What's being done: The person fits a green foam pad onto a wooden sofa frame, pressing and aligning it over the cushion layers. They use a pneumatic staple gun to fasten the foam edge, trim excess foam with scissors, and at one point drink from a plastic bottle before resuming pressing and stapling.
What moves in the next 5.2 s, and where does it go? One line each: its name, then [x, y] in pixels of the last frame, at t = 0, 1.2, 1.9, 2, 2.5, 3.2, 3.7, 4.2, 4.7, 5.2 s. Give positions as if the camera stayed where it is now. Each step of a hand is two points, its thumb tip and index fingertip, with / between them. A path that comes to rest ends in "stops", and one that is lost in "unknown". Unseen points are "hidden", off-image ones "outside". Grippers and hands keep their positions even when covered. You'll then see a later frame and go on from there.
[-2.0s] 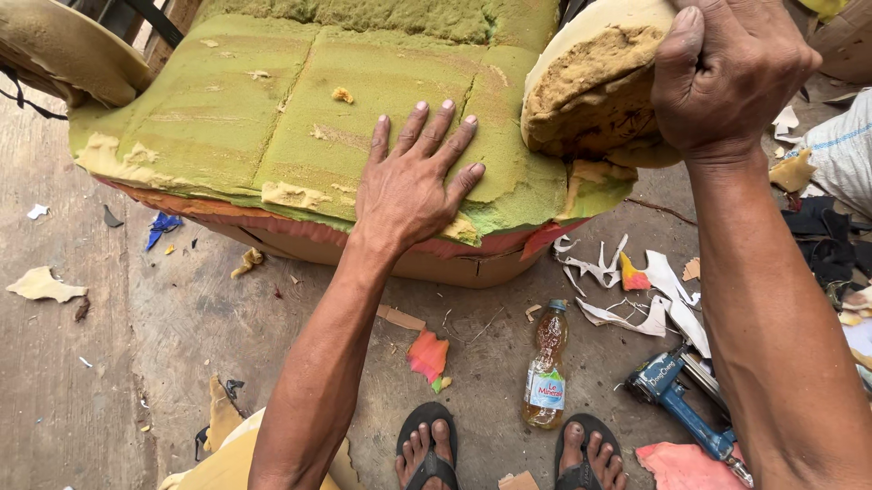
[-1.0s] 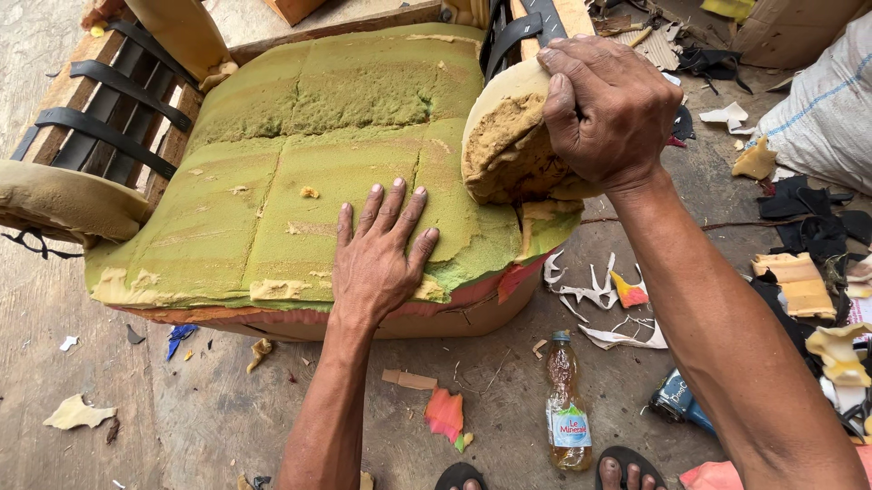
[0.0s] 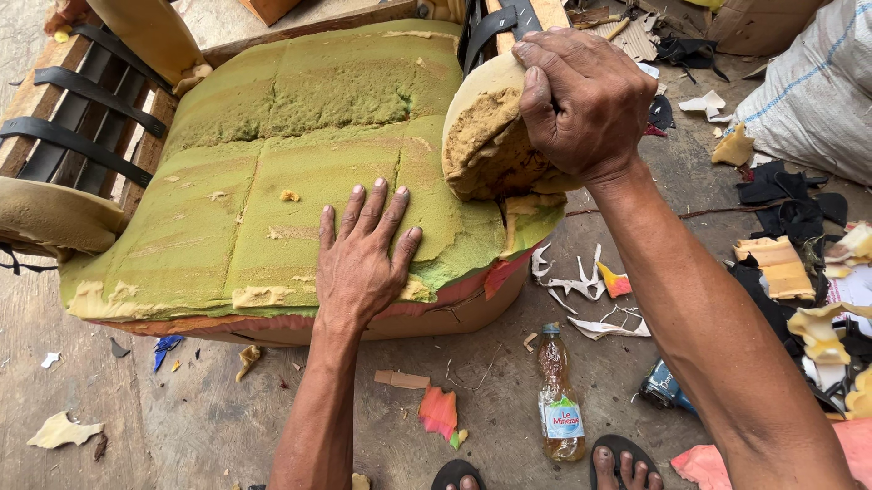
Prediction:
plastic bottle of amber liquid: [559, 395] [559, 395] [559, 395] [559, 395] [559, 395] [559, 395] [559, 395] [565, 385] [659, 292] [637, 300]
left hand: [417, 232]/[402, 190] [512, 271]/[488, 218] [504, 262]/[490, 223] [508, 263]/[491, 222] [511, 262]/[494, 221] [505, 260]/[491, 219] [517, 260]/[483, 216] [508, 267]/[483, 220] stops
right hand: [542, 65]/[525, 52] [527, 254]/[543, 204] [527, 264]/[547, 204] [519, 265]/[538, 202] [537, 267]/[572, 203] [530, 308]/[531, 275] [532, 397]/[526, 338] [540, 379]/[590, 315] [596, 307]/[637, 254] [547, 433]/[523, 390]

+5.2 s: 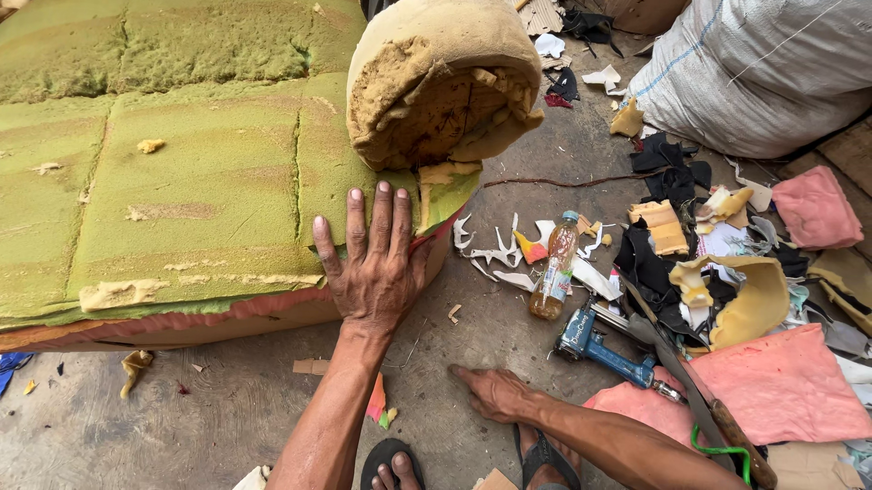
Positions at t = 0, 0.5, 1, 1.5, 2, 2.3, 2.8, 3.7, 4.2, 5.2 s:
green foam pad: [170, 125] [170, 125] [170, 125] [170, 125] [170, 125] [170, 125] [149, 128] [239, 136] stops
coral red foam layer: [204, 317] [204, 317] [204, 317] [204, 317] [204, 317] [204, 317] [147, 316] [162, 298] [182, 287] [169, 308]
long pale pink foam strip: hidden hidden hidden hidden hidden hidden hidden [373, 258] [359, 267] [201, 356]
left hand: [426, 238]/[400, 192] [422, 242]/[393, 196] [401, 245]/[366, 204] [422, 242]/[378, 190] [242, 197]/[209, 150] [255, 204]/[227, 161] [281, 318]/[252, 303] [340, 242]/[321, 224] [357, 274]/[335, 270] [315, 390]/[283, 359]
right hand: [472, 398]/[448, 360] [467, 270]/[495, 209] [443, 223]/[423, 167] [459, 296]/[469, 251] [384, 250]/[379, 187] [331, 286]/[297, 208] [310, 231]/[286, 167] [307, 192]/[295, 142] [312, 189]/[289, 148] [310, 212]/[287, 152]

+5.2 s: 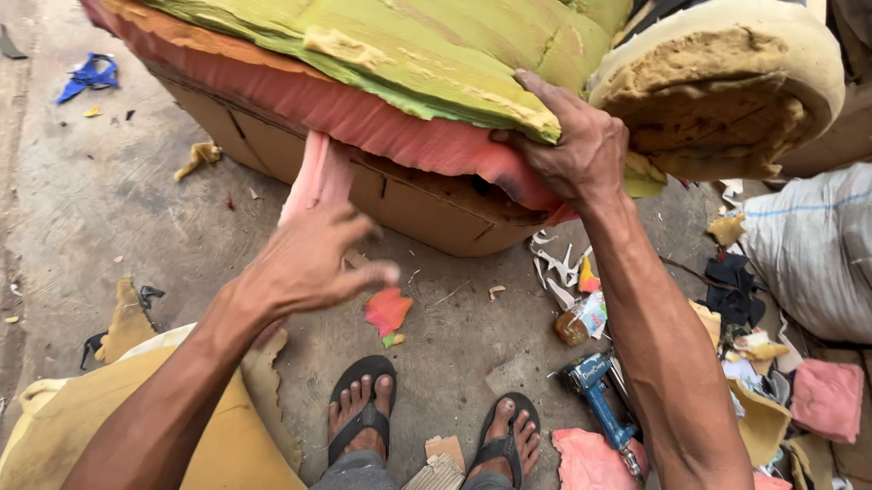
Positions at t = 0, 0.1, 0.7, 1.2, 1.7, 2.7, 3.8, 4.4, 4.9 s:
green foam pad: [470, 24] [463, 18] outside outside [498, 25] [538, 50] [534, 40] [538, 51] [524, 53]
coral red foam layer: [388, 133] [383, 136] [377, 121] [382, 122] [523, 191] [455, 221] [528, 202] [526, 208] [517, 232]
long pale pink foam strip: [316, 191] [223, 247] [144, 276] [267, 233] [277, 280] [250, 254] [67, 248] [82, 240] [115, 445]
left hand: [394, 282]/[372, 239] [364, 175]/[304, 123] [248, 200]/[198, 157] [351, 162]/[357, 137] [431, 273]/[395, 279] [357, 255]/[351, 239] [274, 190]/[182, 140] [274, 172]/[252, 158] [289, 481]/[237, 425]
right hand: [493, 132]/[518, 69] [492, 136]/[519, 72] [505, 115]/[528, 60] [508, 115]/[531, 60] [684, 127]/[691, 97] [476, 244]/[457, 175] [347, 145]/[301, 107] [358, 131]/[301, 56] [343, 209]/[290, 174]

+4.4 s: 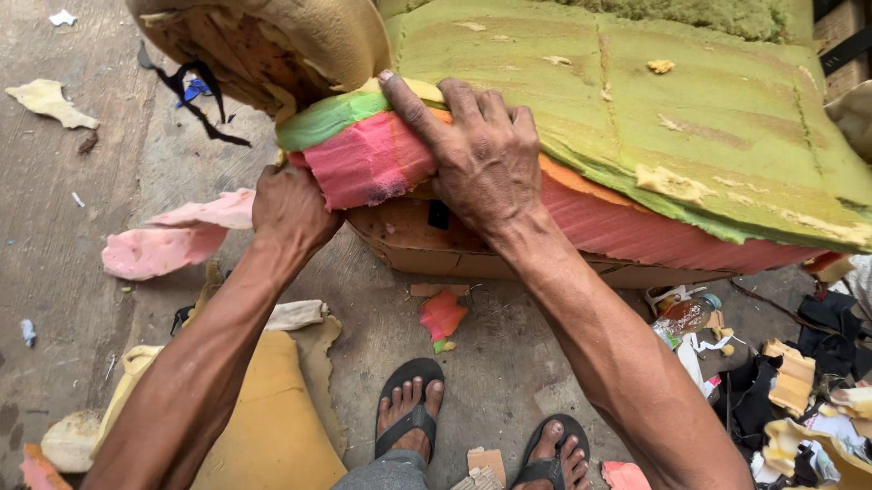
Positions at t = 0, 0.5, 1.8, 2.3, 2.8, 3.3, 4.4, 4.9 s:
green foam pad: [620, 68] [604, 70] [604, 70] [570, 57] [581, 59] [580, 64] [564, 65] [569, 57]
coral red foam layer: [593, 226] [580, 249] [580, 249] [735, 202] [586, 221] [608, 235] [648, 259] [532, 256]
long pale pink foam strip: [191, 229] [194, 411] [265, 268] stops
small pale pink foam piece: hidden hidden hidden hidden [772, 231] hidden [803, 249] [710, 485]
small bright pink foam scrap: hidden [337, 397] hidden hidden hidden hidden [333, 266] [333, 266]
left hand: [350, 177]/[332, 164] [338, 467]/[297, 407] [487, 211]/[472, 150] [797, 235]/[830, 157] [830, 181]/[798, 156] [807, 197]/[803, 156] [793, 207]/[780, 165] [773, 254]/[811, 199]
right hand: [432, 143]/[388, 74] [411, 216]/[367, 181] [521, 306]/[531, 274] [674, 312]/[692, 292] [769, 201]/[784, 213] [845, 214]/[803, 235] [780, 227]/[746, 277] [703, 452]/[716, 457]

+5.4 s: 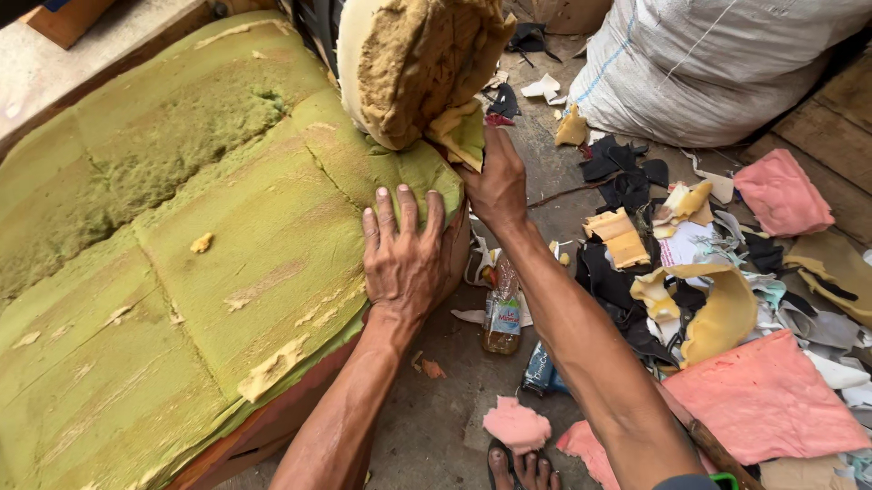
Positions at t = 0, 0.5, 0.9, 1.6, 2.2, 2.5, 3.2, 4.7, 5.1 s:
blue pneumatic staple gun: [545, 370] [545, 370] [545, 370] [545, 370] [545, 370] [545, 370] [545, 370] [576, 341] [504, 249]
left hand: [457, 214]/[435, 175] [461, 239]/[437, 173] [472, 180]/[474, 123] [477, 173]/[482, 112] [339, 254]/[335, 186] [327, 273]/[325, 221] [318, 276]/[312, 223] [423, 241]/[413, 214] [458, 259]/[411, 218]
right hand: [431, 136]/[459, 100] [455, 210]/[459, 130] [445, 222]/[472, 148] [511, 138]/[509, 108] [402, 170]/[438, 104] [482, 243]/[493, 200] [667, 439]/[693, 371] [573, 364]/[578, 328] [514, 284]/[524, 277]

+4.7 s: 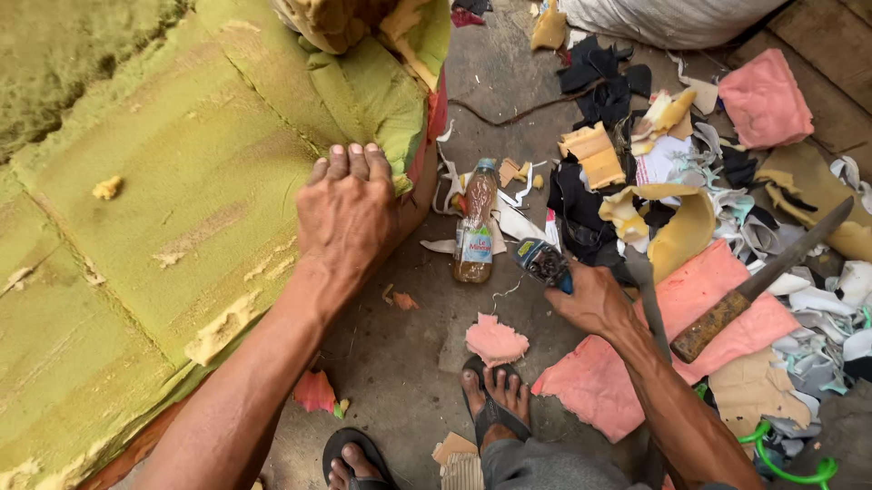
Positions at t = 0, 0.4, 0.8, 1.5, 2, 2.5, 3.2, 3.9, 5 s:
blue pneumatic staple gun: [548, 265] [473, 172] [455, 167] [425, 220] [424, 264] [404, 241] [373, 269] [338, 298] [268, 379]
left hand: [383, 167]/[369, 135] [423, 186]/[366, 140] [399, 229]/[363, 128] [379, 227]/[352, 148] [324, 234]/[330, 172] [292, 253]/[318, 173] [286, 282]/[272, 196] [262, 303]/[248, 227] [194, 349]/[137, 281]
right hand: [544, 287]/[550, 250] [484, 211]/[495, 202] [466, 201]/[486, 197] [434, 253]/[447, 241] [432, 287]/[433, 260] [420, 270]/[437, 265] [392, 291]/[401, 278] [368, 316]/[374, 303] [317, 387]/[319, 375]

